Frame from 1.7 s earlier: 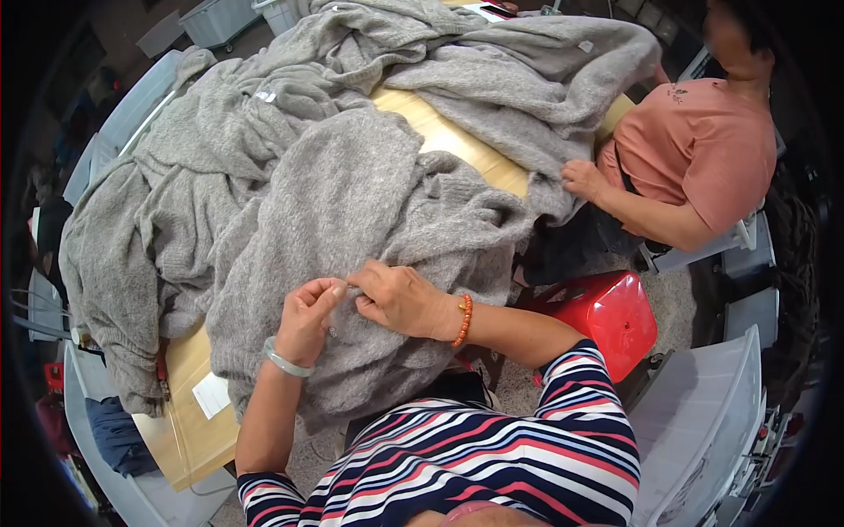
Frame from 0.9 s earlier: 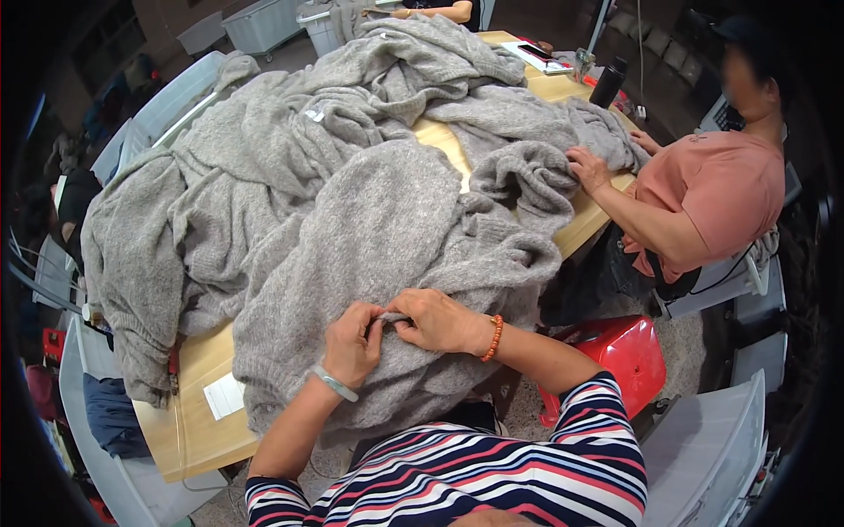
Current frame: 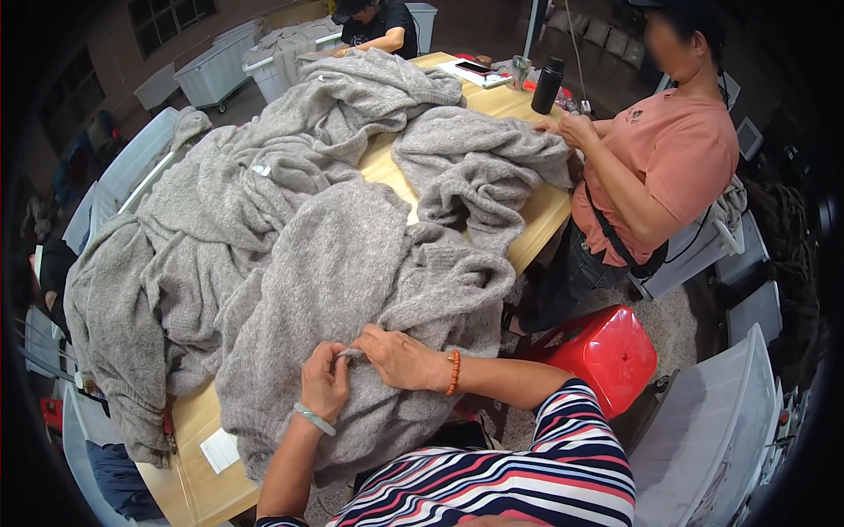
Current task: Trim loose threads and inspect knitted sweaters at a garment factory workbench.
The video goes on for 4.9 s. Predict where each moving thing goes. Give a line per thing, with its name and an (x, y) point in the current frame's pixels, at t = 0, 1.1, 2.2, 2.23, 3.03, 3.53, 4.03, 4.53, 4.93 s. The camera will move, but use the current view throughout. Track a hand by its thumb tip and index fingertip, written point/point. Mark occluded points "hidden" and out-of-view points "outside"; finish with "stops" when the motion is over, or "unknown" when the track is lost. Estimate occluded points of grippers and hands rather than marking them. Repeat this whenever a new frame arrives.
grey knitted cardigan with buttons: (353, 316) (358, 317) (363, 317) (364, 318) (364, 313) (365, 310) (369, 306) stops
left hand: (344, 357)/(344, 354) (346, 355)/(347, 347) (355, 372)/(344, 354) (356, 372)/(346, 355) (352, 372)/(357, 362) (354, 355)/(353, 349) (349, 353)/(349, 351) (346, 349)/(349, 346) (349, 357)/(348, 347)
right hand: (378, 358)/(358, 345) (377, 348)/(362, 340) (365, 360)/(356, 350) (365, 361)/(356, 351) (380, 376)/(371, 366) (375, 377)/(369, 364) (368, 370)/(365, 355) (364, 363)/(355, 339) (365, 360)/(356, 339)

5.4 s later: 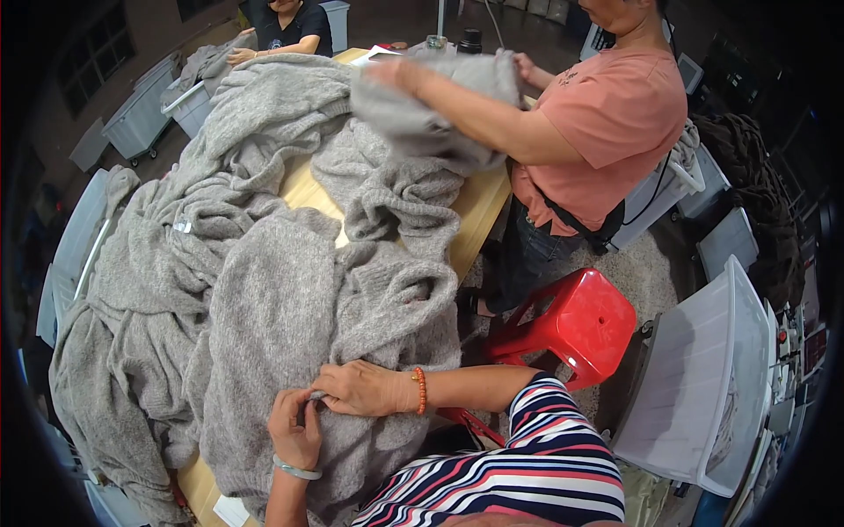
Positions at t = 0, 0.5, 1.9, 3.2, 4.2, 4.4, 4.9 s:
grey knitted cardigan with buttons: (319, 348) (320, 345) (304, 359) (303, 363) stops
right hand: (330, 400)/(317, 386) (327, 399)/(316, 385) (339, 377)/(327, 374) (340, 387)/(326, 385) (343, 386)/(333, 388) (345, 394)/(338, 397) (337, 399)/(337, 400)

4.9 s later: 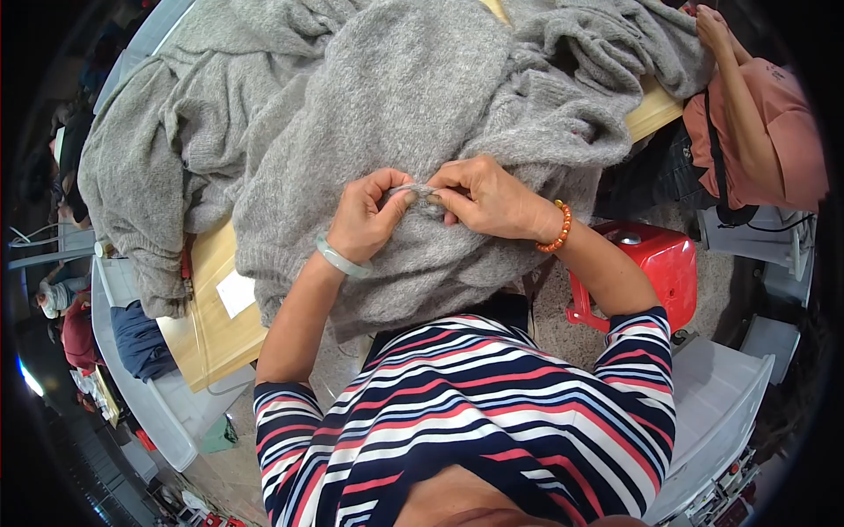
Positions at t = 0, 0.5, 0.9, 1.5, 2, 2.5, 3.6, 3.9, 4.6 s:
grey knitted cardigan with buttons: (411, 148) (420, 139) (453, 149) (447, 148) (447, 145) (447, 144) (410, 150) stops
left hand: (412, 194)/(413, 193) (402, 186)/(403, 173) (399, 218)/(396, 216) (391, 213)/(389, 204) (394, 212)/(385, 191) (401, 209)/(395, 189) (407, 203)/(401, 195) stops
right hand: (437, 196)/(433, 199) (434, 195)/(437, 207) (423, 202)/(421, 212) (419, 214)/(416, 208) (416, 209)/(408, 201) (421, 208)/(414, 203) (423, 191)/(414, 190) (424, 192)/(420, 192) (420, 192)/(414, 188)

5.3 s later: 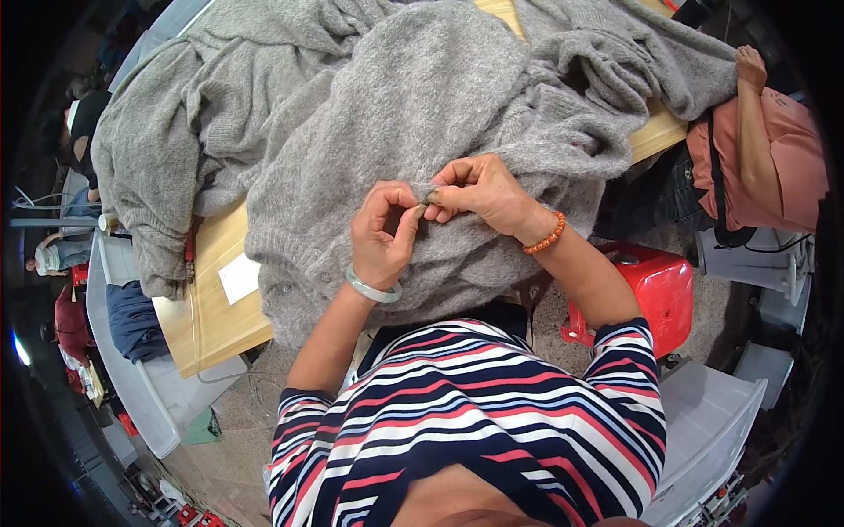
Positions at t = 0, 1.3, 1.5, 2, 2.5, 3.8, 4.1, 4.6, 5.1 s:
grey knitted cardigan with buttons: (425, 152) (409, 145) (413, 145) (401, 157) (395, 151) (432, 138) (424, 133) (415, 133) (430, 133)
left hand: (416, 207)/(411, 203) (402, 192)/(405, 183) (402, 192)/(407, 186) (405, 189)/(413, 188) (410, 188)/(408, 176) (409, 192)/(411, 174) (411, 196)/(414, 174) (415, 190)/(418, 172) (408, 183)/(410, 173)
right hand: (436, 191)/(433, 191) (435, 188)/(408, 168) (431, 190)/(418, 181) (434, 195)/(432, 184) (439, 178)/(434, 166) (433, 187)/(425, 174) (431, 191)/(424, 178) (437, 182)/(433, 173) (429, 184)/(430, 174)

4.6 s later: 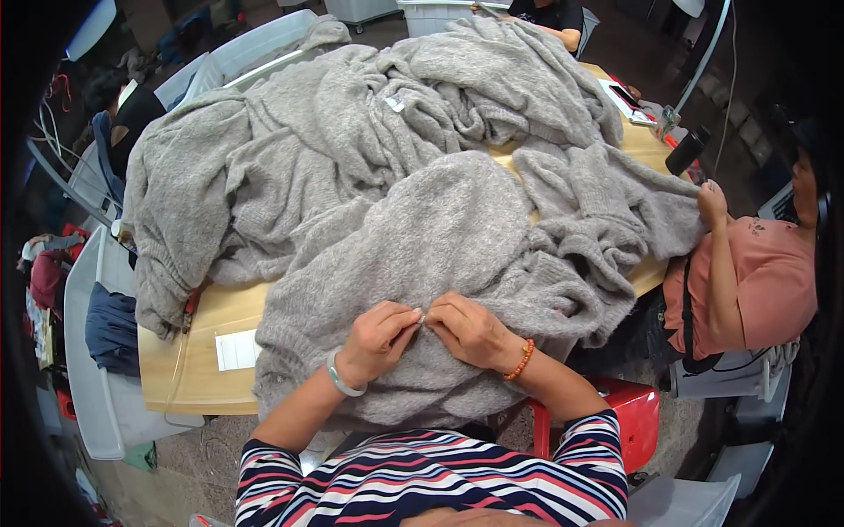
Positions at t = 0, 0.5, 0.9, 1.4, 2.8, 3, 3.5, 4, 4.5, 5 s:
left hand: (412, 327)/(419, 314) (408, 319)/(412, 313) (408, 315)/(417, 303) (413, 326)/(419, 316) (415, 320)/(423, 319) (411, 317)/(419, 316) (406, 319)/(409, 312) (417, 344)/(416, 330) stops

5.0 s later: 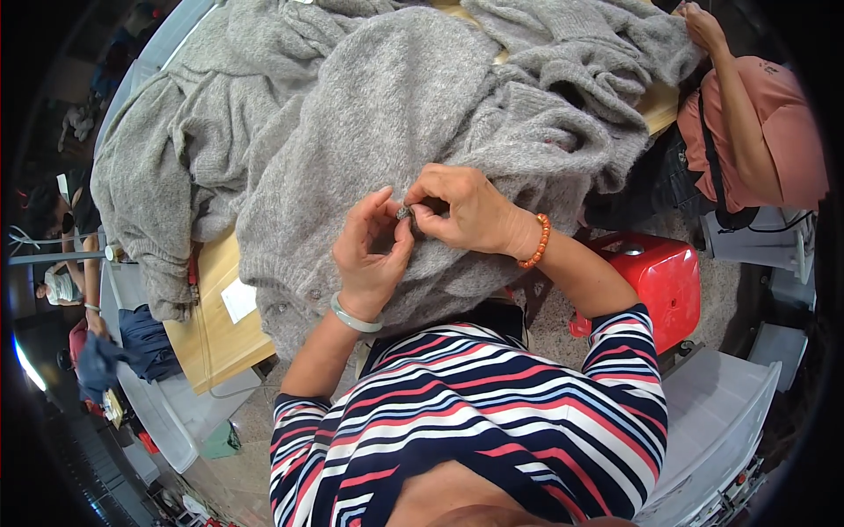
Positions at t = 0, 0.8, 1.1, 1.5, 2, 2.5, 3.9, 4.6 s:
grey knitted cardigan with buttons: (402, 158) (423, 168) (422, 165) (425, 162) (428, 164) (434, 169) (434, 169) (400, 190)
grey knitted sweater: (580, 59) (580, 59) (589, 59) (608, 54) (591, 56) (623, 58) (595, 61) (568, 68)
left hand: (405, 222)/(384, 187) (460, 176)/(465, 142) (509, 191)/(529, 159) (500, 192)/(518, 167) (506, 194)/(525, 166) (563, 97)/(560, 47) (532, 35)/outside (317, 267)/(293, 254)
right hand: (421, 208)/(415, 199) (450, 235)/(444, 224) (616, 140)/(632, 134) (698, 103)/(693, 91) (605, 154)/(622, 121) (665, 69)/(643, 62) (632, 3)/outside (461, 194)/(416, 114)

